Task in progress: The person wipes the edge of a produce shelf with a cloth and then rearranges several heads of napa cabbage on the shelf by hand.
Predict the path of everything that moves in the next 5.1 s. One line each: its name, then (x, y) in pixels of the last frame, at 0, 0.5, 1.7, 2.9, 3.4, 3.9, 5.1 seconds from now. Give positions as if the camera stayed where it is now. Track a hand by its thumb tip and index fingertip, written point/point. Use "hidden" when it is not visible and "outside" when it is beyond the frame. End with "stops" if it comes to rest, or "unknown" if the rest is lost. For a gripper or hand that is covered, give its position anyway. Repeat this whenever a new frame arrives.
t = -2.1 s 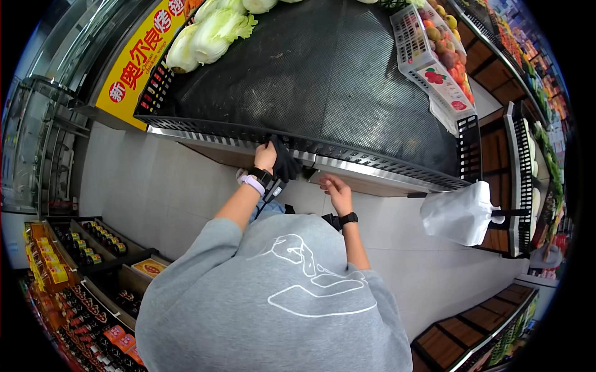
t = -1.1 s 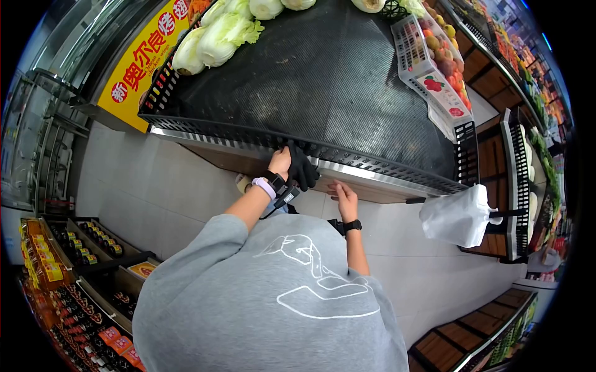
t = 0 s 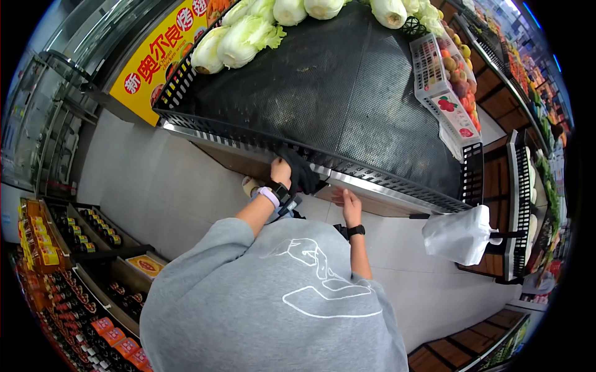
red and black cleaning cloth: (302, 172) (289, 165) (280, 170) (265, 151) (275, 163) (275, 165) (212, 142)
left hand: (284, 150)/(291, 151) (281, 148)/(282, 151) (265, 151)/(272, 152) (275, 154)/(273, 154) (283, 156)/(273, 147) (276, 153)/(272, 149) (224, 129)/(229, 131)
right hand: (345, 187)/(337, 186) (349, 189)/(340, 187) (347, 188)/(338, 187) (355, 187)/(347, 185) (354, 190)/(345, 188) (347, 189)/(338, 189) (370, 261)/(358, 253)

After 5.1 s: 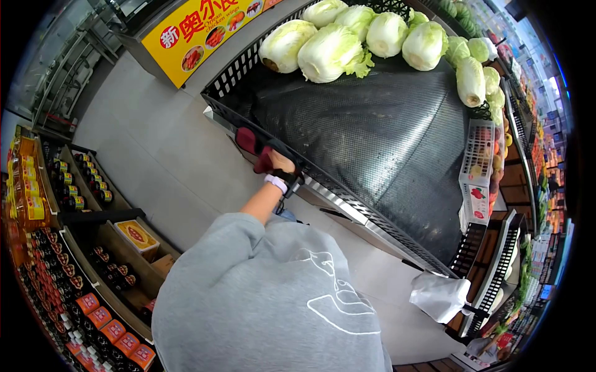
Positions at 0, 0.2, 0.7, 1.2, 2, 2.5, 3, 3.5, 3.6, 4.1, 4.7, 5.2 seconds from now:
red and black cleaning cloth: (257, 149) (233, 134) (240, 142) (289, 171) (246, 141) (212, 115) (309, 190) (251, 154) (238, 142) (334, 205) (363, 227) (297, 181)
left hand: (276, 141)/(278, 142) (237, 121)/(243, 116) (241, 128)/(253, 122) (310, 178)/(306, 165) (266, 147)/(261, 147) (227, 123)/(221, 121) (314, 209)/(317, 191) (240, 162)/(250, 148) (240, 161)/(250, 145) (327, 221)/(335, 212) (350, 230)/(363, 228) (289, 187)/(303, 186)
right hand: (362, 294)/(354, 284) (361, 294)/(351, 285) (361, 292)/(350, 284) (374, 280)/(363, 273) (365, 281)/(354, 274) (358, 289)/(348, 281) (353, 297)/(343, 289) (362, 287)/(351, 279) (362, 285)/(351, 278) (329, 327)/(320, 317) (290, 322)/(283, 314) (313, 325)/(308, 315)

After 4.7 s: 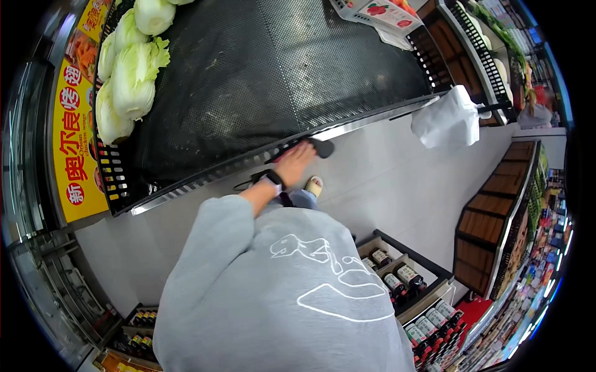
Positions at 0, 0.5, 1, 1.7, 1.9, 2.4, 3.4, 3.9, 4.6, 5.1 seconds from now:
red and black cleaning cloth: (310, 148) (223, 180) (299, 153) (392, 121) (400, 110) (398, 125) (367, 145) (402, 112) (400, 134) (397, 154)
left hand: (303, 161)/(311, 148) (223, 191)/(230, 178) (292, 164)/(302, 150) (394, 126)/(402, 113) (413, 120)/(418, 109) (391, 128)/(404, 115) (361, 143)/(369, 125) (397, 121)/(404, 113) (322, 154)/(320, 151) (395, 159)/(399, 153)
right hand: (361, 254)/(352, 253) (376, 243)/(364, 239) (363, 255)/(351, 250) (396, 240)/(386, 234) (394, 253)/(384, 246) (394, 253)/(386, 245) (390, 234)/(381, 226) (376, 253)/(370, 245) (399, 181)/(394, 180) (395, 157)/(392, 153)

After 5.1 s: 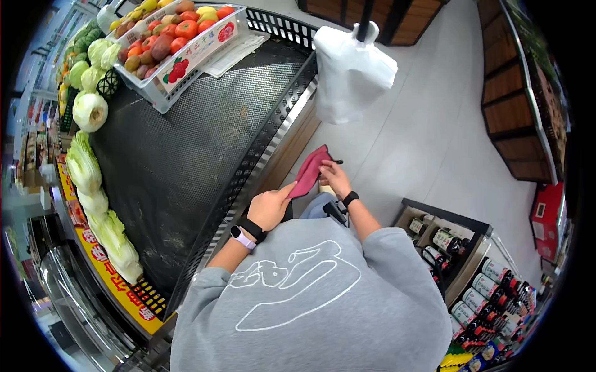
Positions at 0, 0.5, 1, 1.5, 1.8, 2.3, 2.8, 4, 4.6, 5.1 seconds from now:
red and black cleaning cloth: (310, 171) (274, 196) (279, 197) (288, 188) (271, 211) (244, 215) (261, 191) (319, 96) (225, 231) (189, 306)
left hand: (289, 197)/(294, 184) (256, 196)/(258, 181) (257, 194)/(269, 181) (225, 253)/(220, 239) (145, 349)/(112, 336) outside outside/(135, 359) (320, 317)/(322, 318) (292, 322)/(294, 320) (333, 327)/(337, 324)
right hand: (321, 166)/(322, 159) (288, 193)/(288, 189) (289, 192)/(285, 191) (281, 199)/(278, 190) (263, 208)/(263, 202) (236, 210)/(247, 210) (247, 190)/(255, 180) (310, 89)/(313, 85) (218, 242)/(218, 232) (183, 313)/(179, 306)

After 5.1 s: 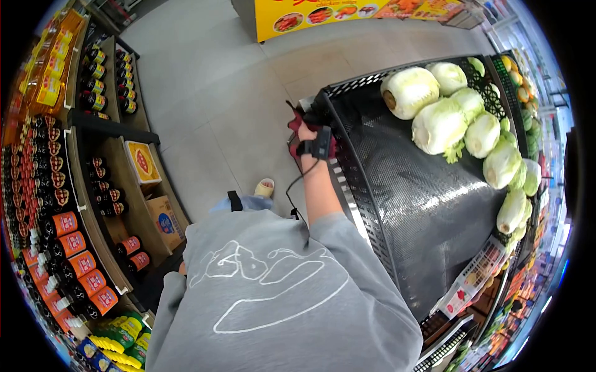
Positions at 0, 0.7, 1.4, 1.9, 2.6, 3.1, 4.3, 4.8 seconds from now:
red and black cleaning cloth: (307, 135) (329, 166) (363, 267) (376, 296) (379, 315) (377, 313) (374, 302) (372, 298)
left hand: (186, 262)/(187, 264) (197, 218)/(196, 218) (278, 216)/(275, 215) (303, 228)/(302, 228) (290, 240)/(290, 239) (275, 214)/(276, 205) unknown
right hand: (302, 113)/(312, 112) (335, 154)/(334, 147) (373, 262)/(366, 254) (384, 290)/(382, 287) (386, 305)/(388, 304) (390, 314)/(379, 308) (389, 305)/(381, 297) (385, 301)/(374, 295)

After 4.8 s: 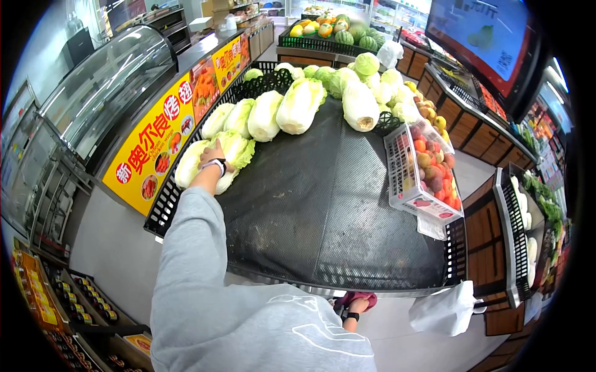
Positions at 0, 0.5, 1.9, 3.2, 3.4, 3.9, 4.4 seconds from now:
red and black cleaning cloth: (359, 300) (357, 301) (384, 299) stops
large leafy napa cabbage: (226, 159) (232, 176) (377, 241) (375, 249) stops
left hand: (233, 168)/(214, 137) (232, 173)/(233, 164) (383, 258)/(370, 225) (381, 265)/(362, 235) (385, 265)/(368, 247) (366, 221)/(348, 207) (365, 89)/(350, 87)
right hand: (370, 290)/(361, 295) (370, 290)/(362, 293) (392, 291)/(383, 294) (392, 291)/(382, 295) (395, 291)/(384, 294) (393, 291)/(382, 295) (392, 294)/(382, 300)

